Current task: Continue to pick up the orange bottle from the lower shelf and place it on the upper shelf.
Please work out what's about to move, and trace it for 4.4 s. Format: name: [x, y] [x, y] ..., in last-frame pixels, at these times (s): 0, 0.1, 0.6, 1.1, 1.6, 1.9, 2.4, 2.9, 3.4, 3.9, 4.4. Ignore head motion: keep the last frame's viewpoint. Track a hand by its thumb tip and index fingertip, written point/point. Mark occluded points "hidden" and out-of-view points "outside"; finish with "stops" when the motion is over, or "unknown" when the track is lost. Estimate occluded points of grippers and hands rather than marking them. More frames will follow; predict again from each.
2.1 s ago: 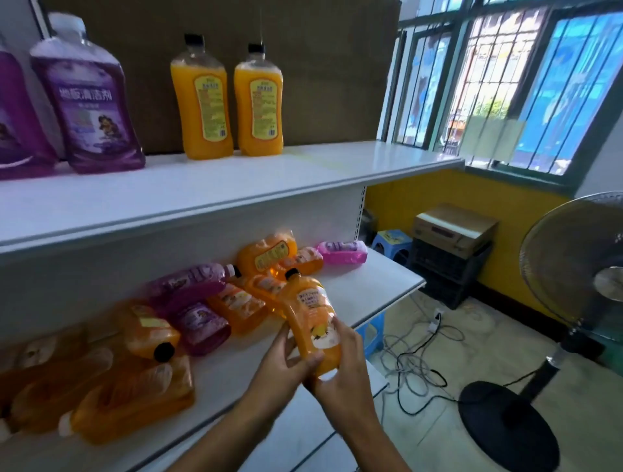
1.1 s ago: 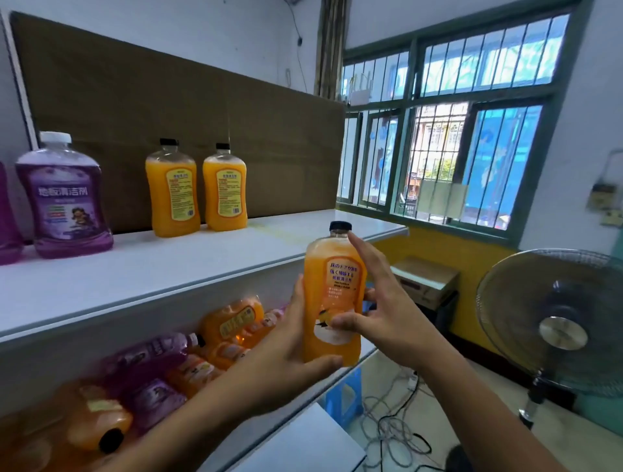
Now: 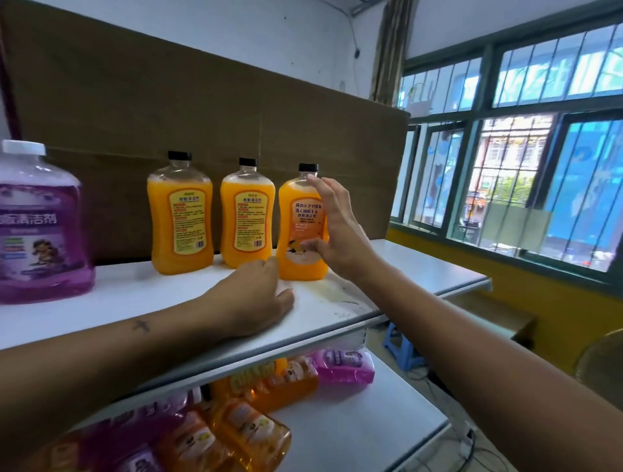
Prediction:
orange bottle with black cap: [303, 229] [301, 223] [294, 217] stops
orange bottle with white cap: outside outside outside outside outside outside outside outside [413, 454] [324, 413] hidden
left hand: [298, 288]/[284, 262] [296, 288]/[286, 267] [282, 293]/[273, 289] outside/[183, 448] outside outside outside outside outside/[376, 415] outside/[246, 356] unknown
right hand: [305, 243]/[308, 180] [303, 237]/[306, 179] [308, 233]/[311, 172] [291, 425]/[289, 361] outside outside outside outside [407, 466]/[409, 382] [310, 447]/[333, 282] unknown

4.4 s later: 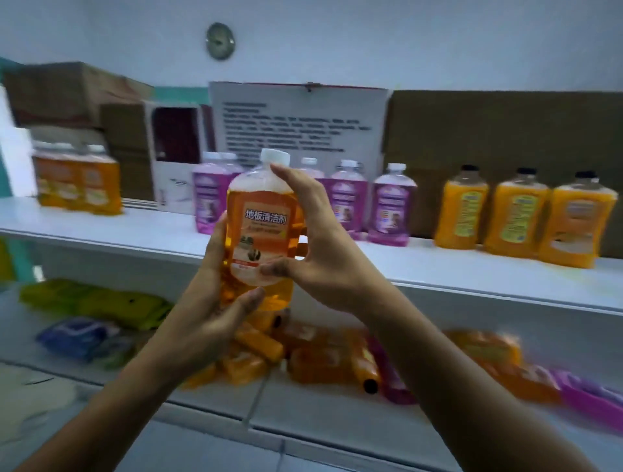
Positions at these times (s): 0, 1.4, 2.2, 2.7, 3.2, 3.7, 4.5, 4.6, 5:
orange bottle with white cap: [261, 234] [126, 187] [126, 190] [126, 190] [126, 190] [126, 190] hidden hidden hidden
orange bottle with black cap: [147, 354] [147, 354] [147, 354] [151, 355] [171, 358] [160, 325] [202, 354] [220, 361] [331, 404]
left hand: [266, 288]/[235, 207] [105, 220]/[114, 202] [23, 228]/[43, 222] [121, 355]/[132, 347] [152, 360]/[146, 345] [122, 345]/[127, 319] [123, 375]/[168, 310] [154, 390]/[181, 309] [263, 463]/[288, 340]
right hand: [264, 259]/[278, 168] [133, 201]/[125, 157] [72, 244]/[80, 217] [141, 323]/[153, 314] [141, 340]/[160, 325] [139, 311]/[149, 285] [183, 333]/[196, 293] [198, 335]/[212, 296] [306, 368]/[338, 317]

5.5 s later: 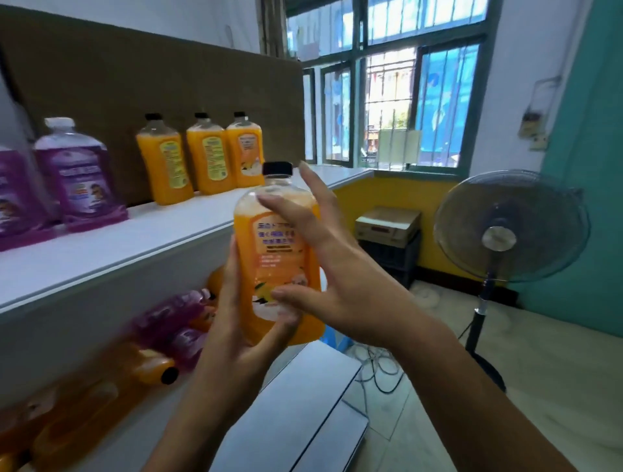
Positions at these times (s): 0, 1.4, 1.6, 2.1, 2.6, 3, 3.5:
orange bottle with black cap: [278, 261] [347, 140] [343, 140] [318, 142] [297, 144] stops
left hand: [301, 309]/[243, 230] [336, 173]/[312, 129] [331, 172]/[308, 131] [298, 179]/[290, 176] [301, 177]/[293, 182] [298, 177]/[292, 183] [294, 180]/[290, 185]
right hand: [270, 292]/[260, 199] [324, 159]/[328, 114] [322, 154]/[324, 112] [302, 158]/[299, 119] [284, 156]/[278, 121] [278, 155]/[273, 121] [286, 159]/[277, 120]

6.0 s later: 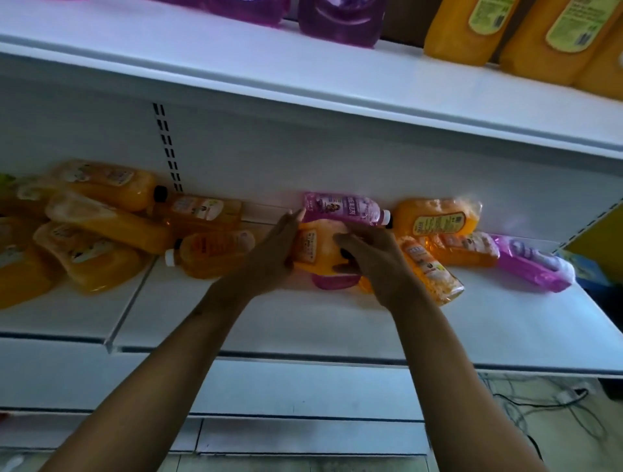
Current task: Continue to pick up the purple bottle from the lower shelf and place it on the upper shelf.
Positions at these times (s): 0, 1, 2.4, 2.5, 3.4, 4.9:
orange bottle with black cap: [319, 247] [379, 289] outside outside outside outside
left hand: [297, 261]/[300, 207] [402, 313]/[392, 268] outside outside outside [377, 329]/[397, 312]
right hand: [334, 234]/[334, 221] [406, 279]/[428, 208] unknown

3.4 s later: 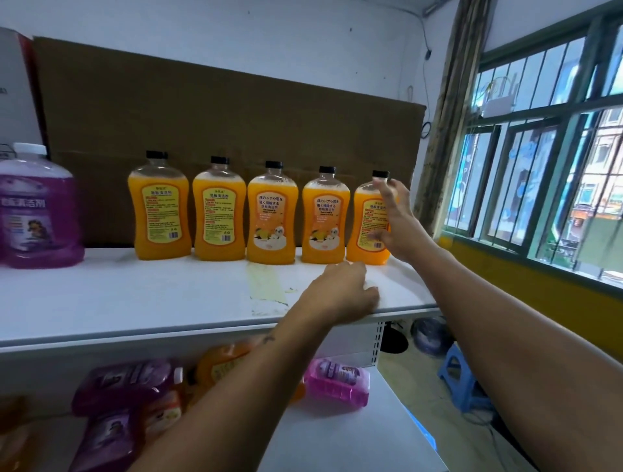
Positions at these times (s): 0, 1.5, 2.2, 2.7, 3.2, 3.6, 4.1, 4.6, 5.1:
purple bottle with white cap: [125, 385] [125, 385] [129, 382] [138, 384] [125, 445] [66, 467] outside outside outside
left hand: [377, 286]/[364, 266] outside [83, 432]/[98, 379] [98, 403]/[111, 370] outside/[106, 402] outside/[19, 398] outside outside outside
right hand: [375, 235]/[373, 180] outside/[182, 469] [135, 407]/[142, 388] [137, 374]/[167, 360] [151, 437]/[176, 398] [66, 463]/[95, 377] outside outside outside

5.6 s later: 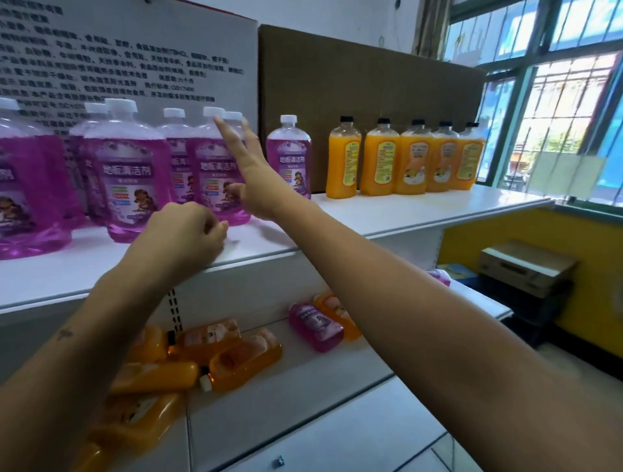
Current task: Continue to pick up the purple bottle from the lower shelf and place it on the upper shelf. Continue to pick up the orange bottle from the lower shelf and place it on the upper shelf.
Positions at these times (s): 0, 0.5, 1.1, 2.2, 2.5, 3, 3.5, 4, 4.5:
purple bottle with white cap: [315, 325] [315, 325] [315, 325] [332, 348] [375, 323] [406, 255] [317, 217] [288, 187] [299, 176]
left hand: [228, 222]/[218, 241] [317, 237]/[330, 232] [332, 327]/[315, 333] [357, 382]/[328, 334] [382, 375]/[350, 315] [434, 319]/[378, 230] [333, 284]/[340, 243] [292, 238]/[282, 198] [289, 227]/[285, 217]
right hand: [234, 191]/[218, 121] [346, 241]/[350, 205] [355, 305]/[353, 297] [321, 329]/[327, 310] [362, 308]/[374, 279] [423, 221]/[421, 190] [336, 209]/[326, 159] [279, 190]/[306, 119] [296, 170]/[311, 125]

